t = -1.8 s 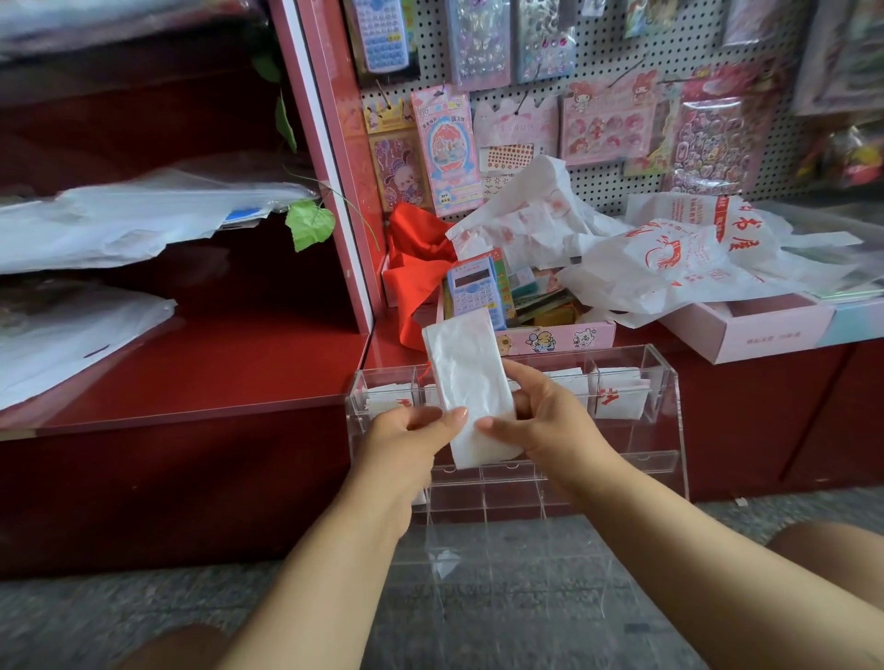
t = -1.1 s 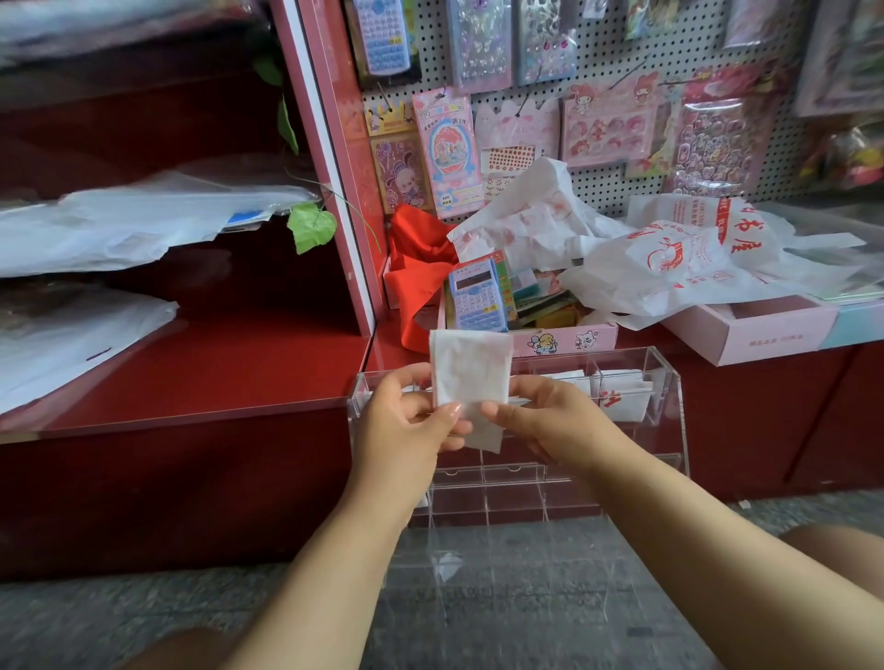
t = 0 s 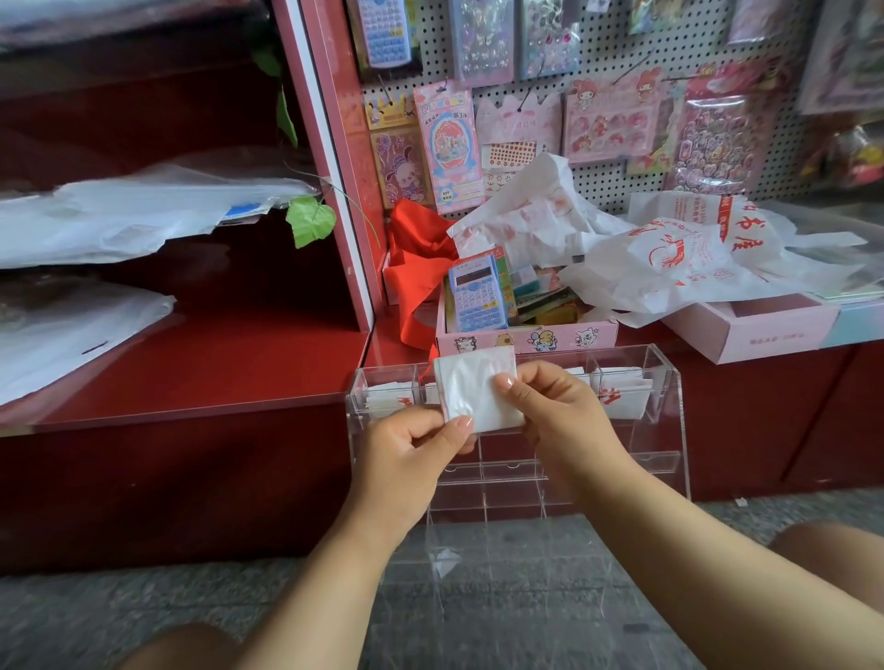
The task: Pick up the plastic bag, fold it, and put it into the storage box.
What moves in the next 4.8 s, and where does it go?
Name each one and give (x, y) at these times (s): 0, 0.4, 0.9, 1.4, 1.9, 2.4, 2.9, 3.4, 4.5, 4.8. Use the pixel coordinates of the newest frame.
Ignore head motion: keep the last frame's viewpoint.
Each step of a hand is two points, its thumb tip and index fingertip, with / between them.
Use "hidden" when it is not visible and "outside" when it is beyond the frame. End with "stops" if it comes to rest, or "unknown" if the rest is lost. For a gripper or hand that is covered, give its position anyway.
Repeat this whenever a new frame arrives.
white plastic bag with red print: (478, 390) (489, 404) (433, 398) (443, 428) (445, 460) (446, 463) (463, 470) stops
white plastic bag with red print: (659, 267) (659, 267) (659, 267) (659, 267) (659, 267) (659, 267) (659, 267) (659, 267) (531, 289) (504, 324)
left hand: (464, 417)/(476, 425) (479, 434)/(469, 445) (432, 379)/(431, 376) (436, 430)/(435, 430) (432, 447)/(436, 451) (434, 444)/(438, 452) (480, 415)/(468, 447) (597, 293)/(609, 300) (413, 244)/(443, 248) (380, 291)/(390, 278)
right hand: (498, 380)/(499, 392) (504, 380)/(520, 355) (445, 380)/(448, 378) (458, 427)/(460, 425) (458, 451)/(467, 462) (464, 447)/(479, 466) (514, 383)/(519, 404) (643, 313)/(638, 323) (625, 300)/(611, 289) (608, 304)/(591, 297)

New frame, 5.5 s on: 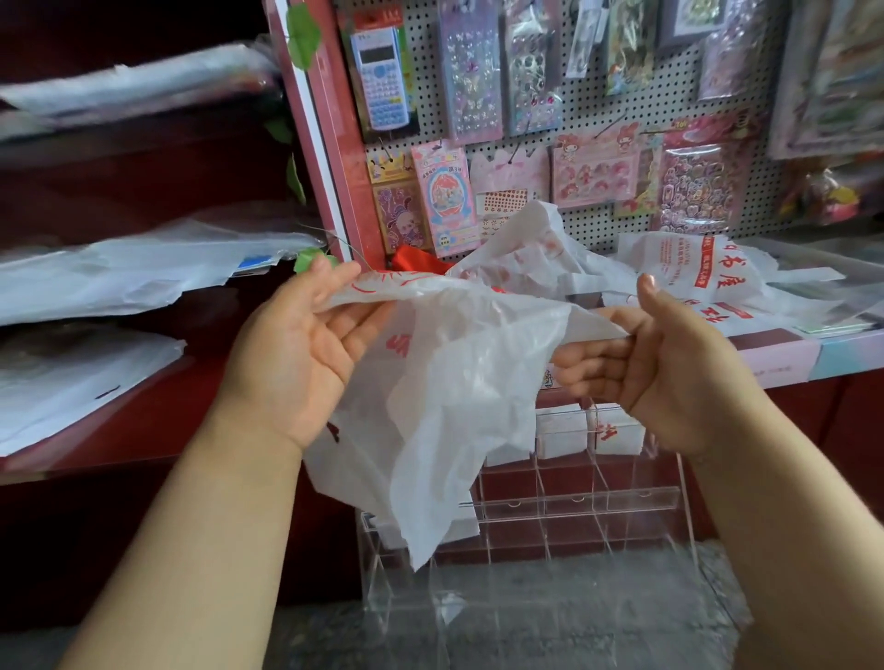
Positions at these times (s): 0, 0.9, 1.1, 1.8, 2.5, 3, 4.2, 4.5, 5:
white plastic bag with red print: (442, 387) (481, 444) (480, 450) (486, 463) (479, 466) (463, 494) (469, 499) (433, 474) (390, 455)
left hand: (332, 260)/(367, 263) (449, 427)/(447, 377) (393, 385)/(407, 357) (337, 415)/(334, 434) (470, 379)/(461, 402) (391, 348)/(378, 388) (412, 378)/(413, 395) (343, 357)/(350, 372) (271, 371)/(282, 381)
right hand: (635, 273)/(561, 326) (584, 341)/(562, 358) (577, 377)/(563, 380) (580, 392)/(595, 390) (534, 415)/(541, 398) (559, 416)/(579, 432) (544, 365)/(523, 392) (555, 384)/(544, 412) (533, 396)/(505, 394)

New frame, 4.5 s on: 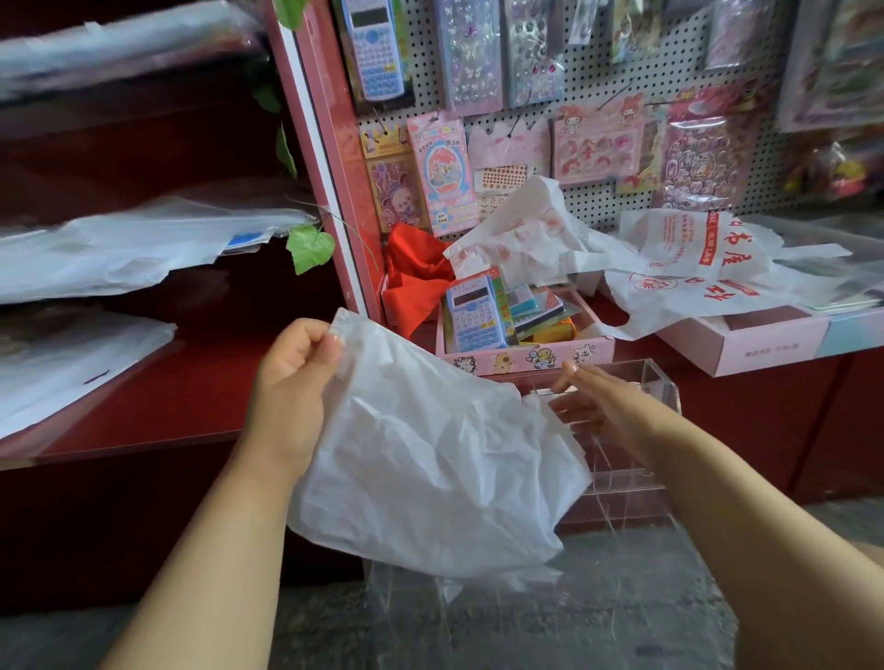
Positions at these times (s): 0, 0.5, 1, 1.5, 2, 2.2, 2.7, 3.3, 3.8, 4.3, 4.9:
white plastic bag with red print: (435, 456) (390, 438) (391, 440) (375, 443) (346, 444) (361, 442) (398, 437) (417, 475) (443, 472) (449, 452) (442, 427)
left hand: (341, 334)/(349, 350) (265, 351)/(277, 361) (273, 349)/(285, 365) (230, 342)/(238, 354) (186, 342)/(202, 358) (201, 341)/(217, 359) (266, 326)/(291, 342) (257, 359)/(283, 368) (352, 441)/(362, 438) (326, 408)/(338, 413) (329, 406)/(334, 401)
right hand: (562, 362)/(550, 392) (539, 375)/(509, 374) (540, 374)/(496, 404) (538, 385)/(519, 432) (538, 411)/(563, 418) (562, 388)/(581, 377) (520, 418)/(486, 408) (510, 415)/(498, 415) (525, 401)/(526, 406) (537, 361)/(547, 374) (540, 378)/(536, 348)

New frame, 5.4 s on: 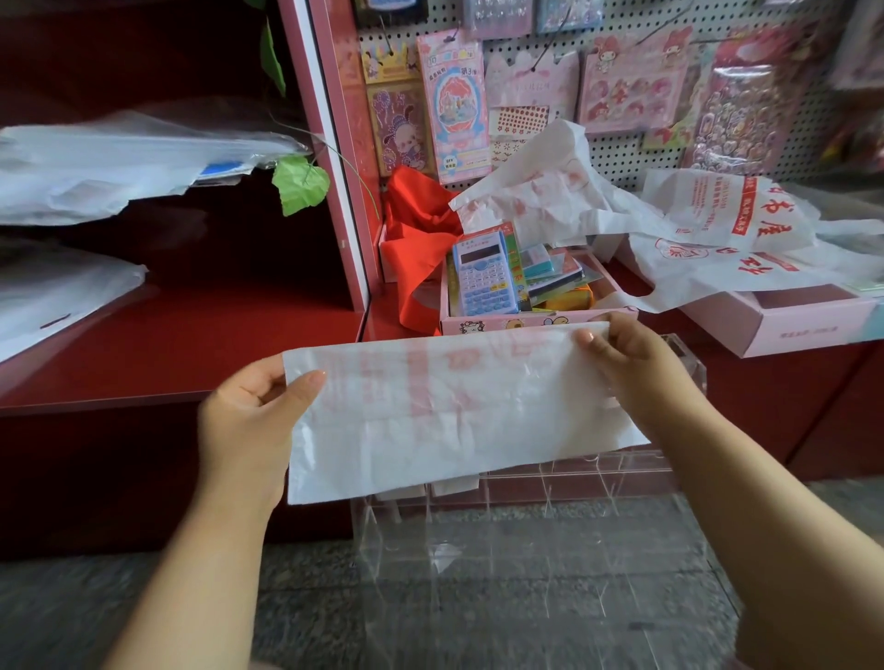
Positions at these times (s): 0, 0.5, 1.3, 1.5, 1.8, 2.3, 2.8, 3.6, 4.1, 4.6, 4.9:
white plastic bag with red print: (456, 412) (455, 414) (441, 406) (437, 410) (432, 408) (431, 404) (439, 416) (529, 429) (515, 389) (506, 403) (509, 449)
left hand: (318, 375)/(314, 358) (313, 372)/(308, 362) (314, 392)/(307, 381) (322, 394)/(332, 387) (336, 433)/(332, 394) (318, 415)/(320, 391) (312, 316)/(322, 320) (532, 342)/(518, 335) (517, 381)/(516, 379) (509, 376)/(490, 406) (491, 372)/(498, 380)
right hand: (578, 326)/(575, 344) (568, 341)/(581, 362) (536, 397)/(558, 335) (540, 390)/(543, 380) (537, 406)/(527, 377) (534, 391)/(529, 372) (528, 443)/(533, 454) (509, 411)/(504, 402) (503, 412)/(502, 402) (523, 371)/(524, 392) (531, 361)/(527, 388)

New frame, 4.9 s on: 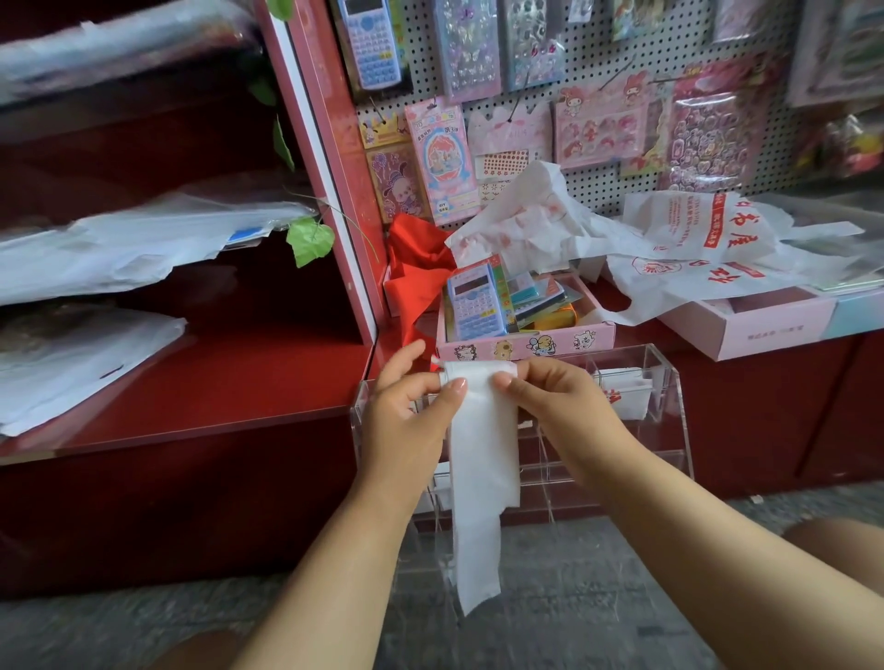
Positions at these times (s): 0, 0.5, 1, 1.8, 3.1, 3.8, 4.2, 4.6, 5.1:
white plastic bag with red print: (482, 449) (507, 443) (498, 444) (493, 453) (447, 382) (467, 389) (462, 399) (462, 408) (475, 405)
left hand: (463, 384)/(469, 390) (477, 370)/(480, 356) (465, 362)/(489, 364) (477, 371)/(492, 368) (442, 383)/(439, 405) (462, 414)/(461, 428) (461, 424)/(449, 430) (452, 415)/(436, 396) (459, 433)/(460, 409)
right hand: (496, 373)/(497, 396) (519, 361)/(518, 381) (512, 374)/(520, 390) (504, 368)/(512, 377) (507, 369)/(473, 433) (484, 415)/(477, 425) (477, 431)/(469, 379) (469, 421)/(480, 423) (486, 424)/(477, 407)

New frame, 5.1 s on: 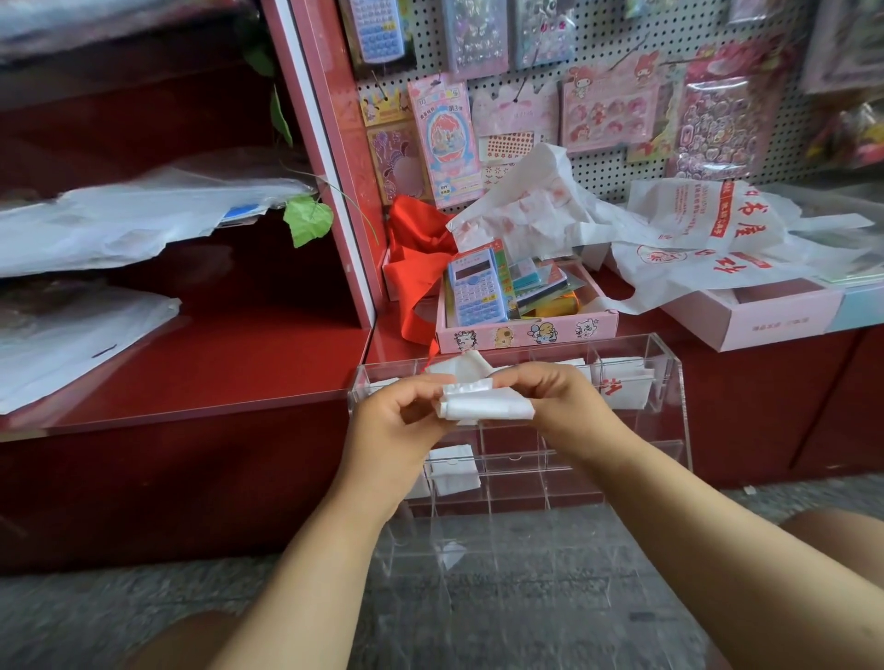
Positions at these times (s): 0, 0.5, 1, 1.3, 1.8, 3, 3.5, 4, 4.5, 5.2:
white plastic bag with red print: (477, 391) (460, 375) (474, 399) (479, 401) (489, 411) (445, 395) (454, 438) (451, 458) (452, 457) (454, 449)
left hand: (459, 419)/(462, 394) (460, 395)/(456, 411) (470, 417)/(452, 443) (467, 415)/(462, 444) (482, 416)/(462, 426) (431, 388)/(435, 389) (441, 430)/(440, 433) (431, 440)/(438, 446) (438, 426)/(420, 458) (471, 336)/(484, 361)
right hand: (487, 410)/(479, 393) (486, 392)/(477, 401) (492, 382)/(492, 391) (491, 381)/(509, 390) (488, 385)/(515, 380) (459, 390)/(463, 387) (466, 432)/(475, 431) (463, 441)/(475, 452) (462, 439)/(473, 460) (530, 352)/(540, 378)

